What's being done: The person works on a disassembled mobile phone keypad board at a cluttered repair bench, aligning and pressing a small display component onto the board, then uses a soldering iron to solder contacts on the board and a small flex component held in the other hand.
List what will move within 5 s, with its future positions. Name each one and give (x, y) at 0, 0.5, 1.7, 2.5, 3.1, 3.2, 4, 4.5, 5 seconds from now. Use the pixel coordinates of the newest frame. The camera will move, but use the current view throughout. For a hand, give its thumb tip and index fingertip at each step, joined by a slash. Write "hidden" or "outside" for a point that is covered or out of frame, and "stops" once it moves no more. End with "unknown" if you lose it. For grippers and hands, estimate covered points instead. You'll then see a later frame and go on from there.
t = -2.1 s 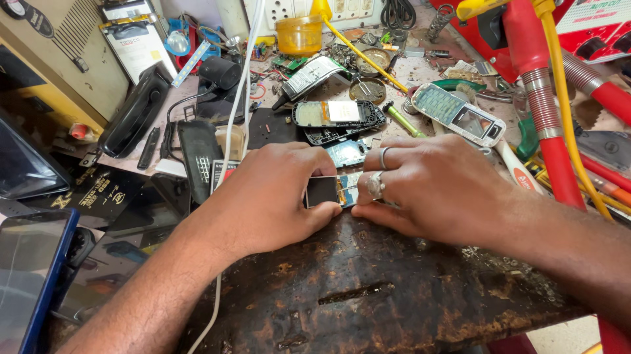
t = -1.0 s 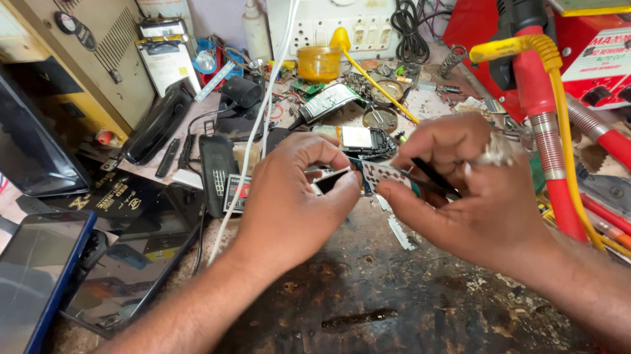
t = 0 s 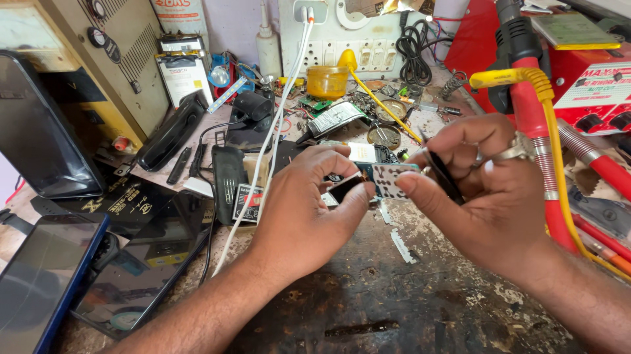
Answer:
phone keypad board with small display: (375, 183) (388, 186) (379, 246) stops
black tweezers: (443, 175) (457, 164) (435, 194) (445, 174) (444, 171) (445, 170) hidden hidden hidden
left hand: (366, 193)/(352, 179) (379, 213)/(356, 175) (275, 178)/(243, 103) outside outside outside unknown
right hand: (411, 185)/(440, 141) (429, 181)/(463, 136) (412, 206)/(413, 184) (427, 186)/(418, 170) (426, 183)/(418, 166) (426, 180)/(419, 162) unknown

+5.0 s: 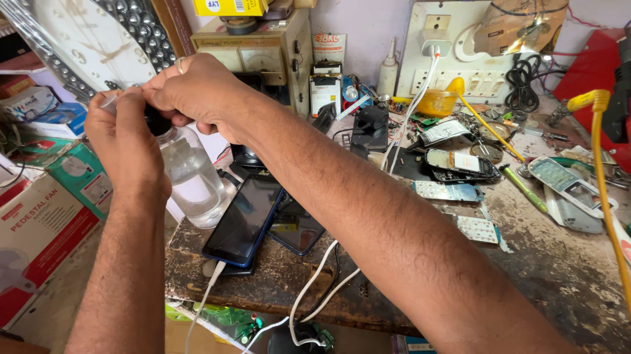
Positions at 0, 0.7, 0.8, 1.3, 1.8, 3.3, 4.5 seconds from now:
phone keypad board with small display: (471, 229) (471, 229) (471, 229) (471, 229) (477, 216) (479, 215) (467, 194)
black tweezers: hidden (374, 149) (430, 171) (486, 187) (531, 200) (513, 199) (489, 207)
left hand: (130, 78)/(133, 83) (145, 85)/(160, 88) (150, 89)/(156, 91) (478, 247)/(468, 207) (476, 232)/(468, 208) (470, 225)/(461, 203) (468, 206)/(451, 185)
right hand: (121, 91)/(111, 90) (347, 134)/(340, 148) (404, 152)/(386, 164) (513, 211)/(492, 219) (512, 214)/(496, 214) (505, 209)/(544, 218) (490, 220)/(488, 208)

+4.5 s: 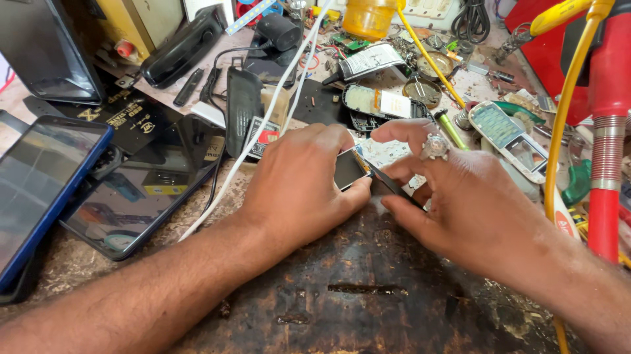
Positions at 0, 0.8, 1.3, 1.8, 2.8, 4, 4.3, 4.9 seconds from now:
phone keypad board with small display: (371, 160) (364, 123) (352, 93) (368, 96) (376, 98) (395, 110) (400, 113) (389, 91)
black tweezers: (392, 185) (419, 164) (398, 154) (422, 189) (388, 144) (423, 182) (429, 188) (391, 132)
left hand: (364, 183)/(345, 149) (358, 151)/(330, 115) (346, 126)/(319, 72) (350, 124)/(328, 52) (357, 128)/(340, 56) (368, 137)/(359, 69) (371, 144)/(367, 73) (366, 121)/(350, 46)
right hand: (390, 206)/(391, 187) (407, 184)/(411, 171) (418, 161)/(415, 159) (413, 158)/(406, 147) (406, 154)/(390, 136) (405, 147)/(391, 146) (403, 149)/(394, 154) (408, 147)/(389, 129)

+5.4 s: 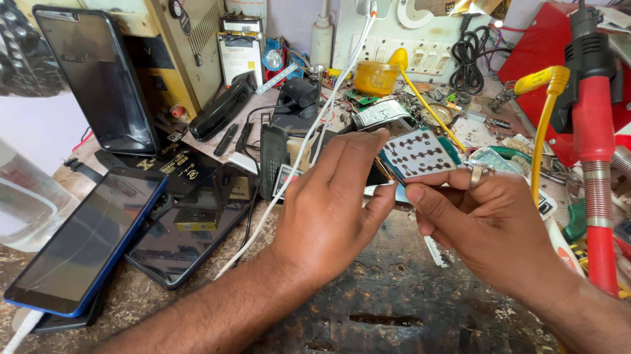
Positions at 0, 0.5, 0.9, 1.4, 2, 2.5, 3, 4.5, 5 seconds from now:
phone keypad board with small display: (408, 159) (411, 161) (390, 141) (392, 144) (403, 153) (409, 157) (413, 161) (420, 163) (422, 160)
left hand: (389, 187)/(382, 131) (389, 192)/(383, 134) (381, 173)/(364, 118) (381, 177)/(364, 122) (388, 182)/(376, 129) (392, 186)/(381, 129) (395, 193)/(387, 133) (399, 191)/(392, 134) (399, 189)/(393, 131)

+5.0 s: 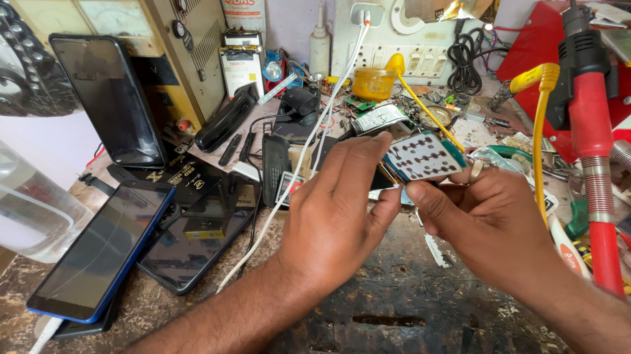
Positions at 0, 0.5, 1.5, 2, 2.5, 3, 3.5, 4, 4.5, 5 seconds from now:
phone keypad board with small display: (414, 160) (395, 148) (409, 158) (413, 161) (414, 164) (396, 146) (403, 154) (408, 159) (411, 161) (413, 162)
left hand: (393, 190)/(382, 134) (384, 178)/(366, 122) (391, 185)/(379, 131) (395, 190)/(385, 134) (399, 192)/(386, 136) (390, 179)/(369, 125) (390, 184)/(376, 131) (393, 187)/(382, 134) (397, 191)/(385, 135) (399, 193)/(387, 136)
right hand: (413, 194)/(408, 200) (417, 198)/(405, 180) (419, 198)/(412, 195) (418, 197)/(415, 200) (416, 196)/(410, 201) (421, 193)/(403, 180) (417, 197)/(403, 194) (416, 196)/(408, 196) stops

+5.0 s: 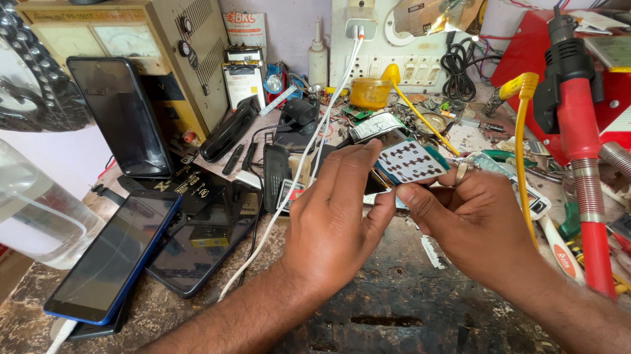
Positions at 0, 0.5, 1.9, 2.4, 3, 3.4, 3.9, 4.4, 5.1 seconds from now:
right hand: (406, 196)/(402, 198) (404, 196)/(402, 203) (406, 198)/(400, 203) (405, 197)/(401, 203) (404, 200)/(415, 226) (406, 198)/(398, 204) (405, 200)/(391, 194) (404, 197)/(398, 200) (402, 198)/(397, 209)

